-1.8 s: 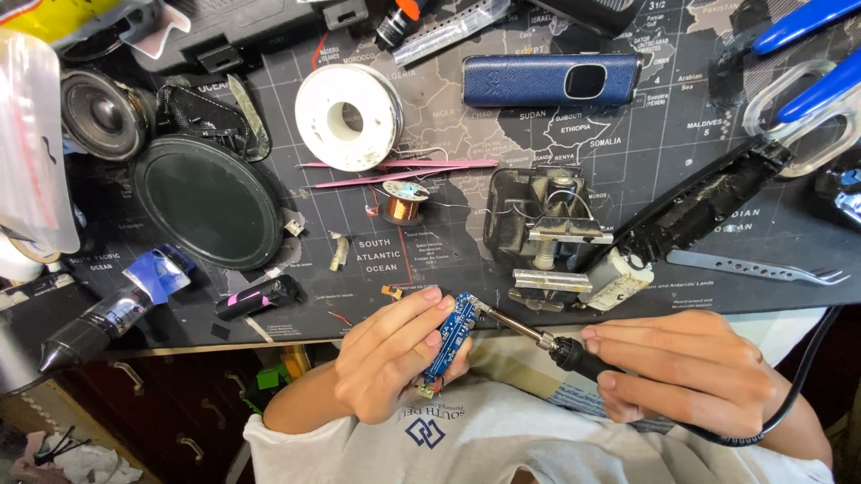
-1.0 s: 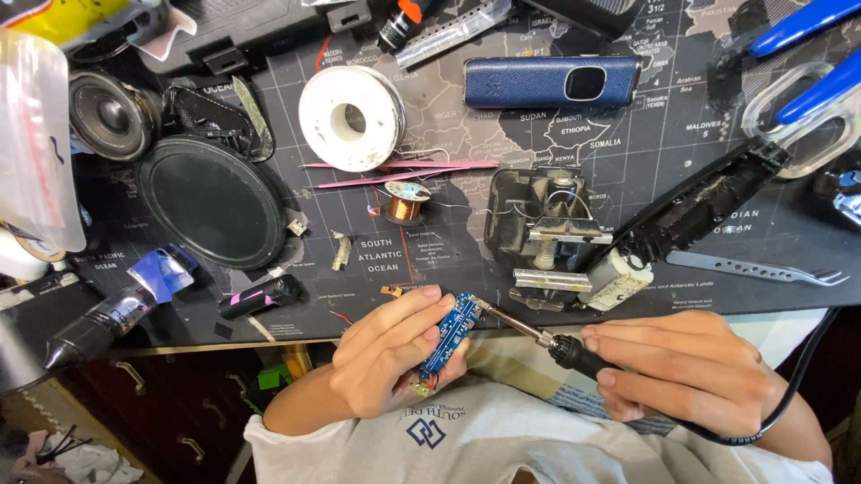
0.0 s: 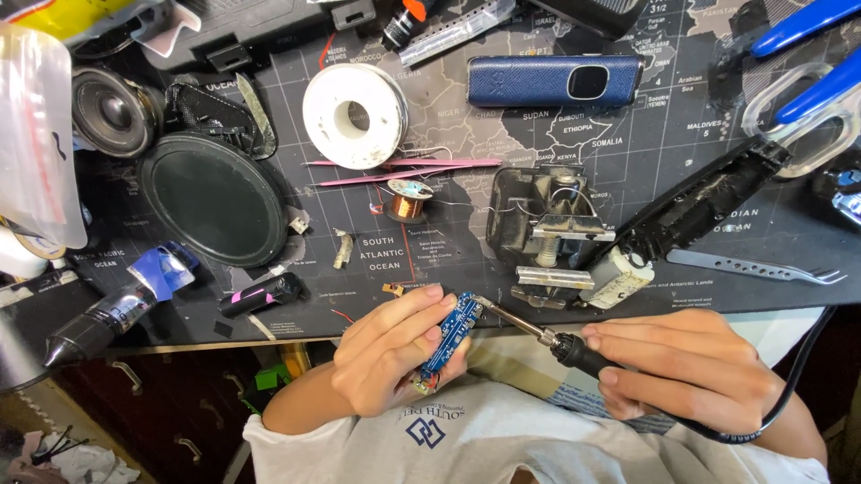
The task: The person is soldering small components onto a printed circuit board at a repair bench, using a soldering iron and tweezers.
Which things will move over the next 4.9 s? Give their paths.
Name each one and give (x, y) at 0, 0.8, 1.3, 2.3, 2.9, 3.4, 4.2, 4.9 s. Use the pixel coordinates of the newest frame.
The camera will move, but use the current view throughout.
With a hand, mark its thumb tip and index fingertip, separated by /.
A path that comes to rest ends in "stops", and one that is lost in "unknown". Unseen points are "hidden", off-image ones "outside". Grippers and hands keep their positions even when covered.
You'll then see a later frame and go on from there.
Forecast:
small blue circuit board: (449, 337) (449, 336) (450, 336) (451, 336) (451, 336) (451, 336) (540, 374) outside
black soldering iron: (585, 359) (586, 359) (588, 360) (585, 358) (589, 359) (586, 361) (815, 400) outside
left hand: (467, 336)/(435, 338) (467, 338)/(436, 337) (466, 337)/(434, 338) (465, 336)/(436, 335) (466, 336)/(437, 335) (466, 337)/(438, 336) (553, 378)/(534, 366) outside
right hand: (599, 393)/(602, 373) (599, 391)/(603, 372) (600, 388)/(602, 371) (599, 383)/(602, 368) (599, 378)/(606, 369) (599, 383)/(605, 371) (841, 438)/(846, 417) outside

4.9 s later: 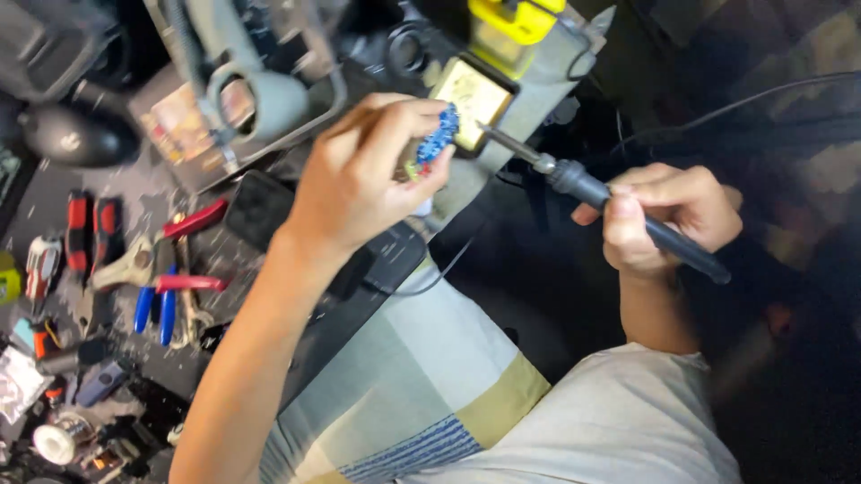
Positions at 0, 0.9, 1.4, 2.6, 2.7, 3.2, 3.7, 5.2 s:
small blue circuit board: (436, 138) (421, 154) (421, 155) (419, 155) (420, 153) (419, 153) (419, 150) (349, 305)
black soldering iron: (601, 199) (558, 205) (554, 209) (554, 207) (553, 206) (550, 208) (544, 199) (572, 193)
left hand: (445, 144)/(428, 127) (430, 151)/(403, 160) (431, 153)/(401, 160) (434, 154)/(402, 156) (432, 153)/(402, 156) (430, 149)/(400, 156) (433, 149)/(402, 151) (373, 311)/(334, 310)
right hand: (610, 190)/(625, 200) (551, 193)/(583, 215) (545, 198)/(573, 212) (549, 195)/(579, 215) (550, 194)/(579, 214) (547, 199)/(575, 218) (540, 192)/(561, 206) (560, 167)/(585, 179)

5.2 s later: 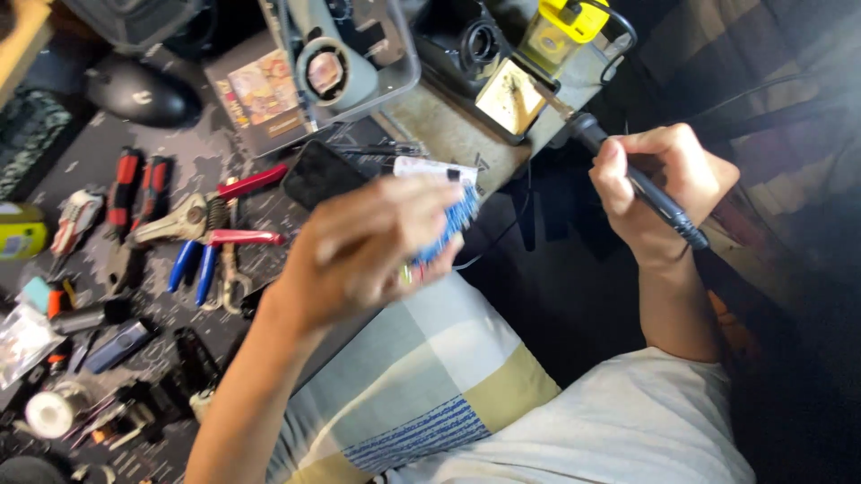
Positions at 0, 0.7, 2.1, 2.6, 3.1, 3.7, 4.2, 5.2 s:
small blue circuit board: (448, 229) (325, 479) (283, 469) (281, 469) (280, 475) outside outside (284, 483)
black soldering iron: (616, 161) (600, 227) (487, 402) (489, 401) (489, 400) (496, 395) stops
left hand: (461, 240)/(443, 227) outside/(304, 483) (314, 481)/(265, 475) (312, 477)/(264, 474) (310, 478)/outside outside outside outside
right hand: (611, 139)/(625, 152) (603, 219)/(621, 205) (517, 411)/(515, 391) (523, 413)/(522, 390) (522, 412)/(523, 390) (522, 400)/(534, 386) (521, 403)/(533, 386) (522, 399)/(540, 384)

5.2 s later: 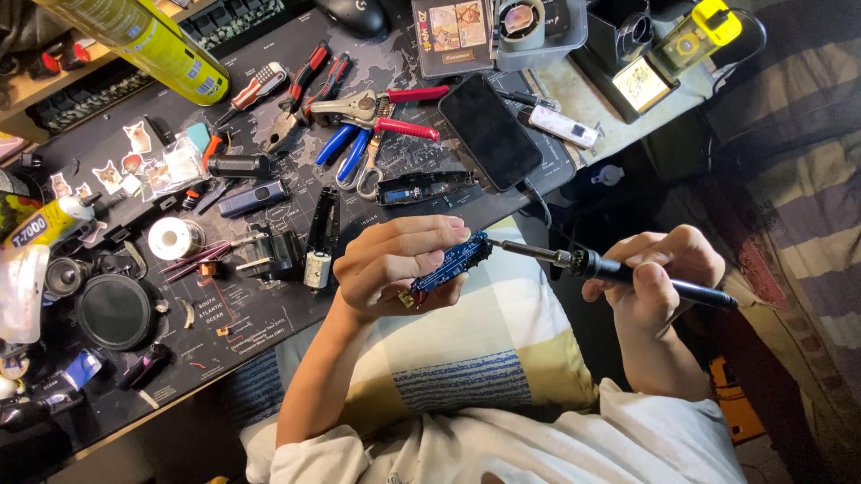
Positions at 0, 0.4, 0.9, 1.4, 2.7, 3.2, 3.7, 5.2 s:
small blue circuit board: (451, 263) (455, 263) (455, 261) (453, 261) (452, 264) (460, 258) (443, 271) (257, 301)
black soldering iron: (612, 272) (615, 279) (601, 301) (597, 304) (611, 291) (768, 179) (712, 145) hidden
left hand: (465, 275)/(432, 267) (470, 275)/(437, 269) (471, 272)/(441, 265) (467, 269)/(442, 262) (465, 269)/(439, 268) (474, 270)/(444, 260) (458, 279)/(429, 275) (273, 299)/(245, 297)
right hand: (644, 259)/(645, 269) (653, 271)/(651, 281) (618, 309)/(634, 308) (613, 315)/(628, 310) (635, 304)/(647, 303) (789, 176)/(780, 181) (718, 117)/(717, 134) (642, 167)/(639, 182)

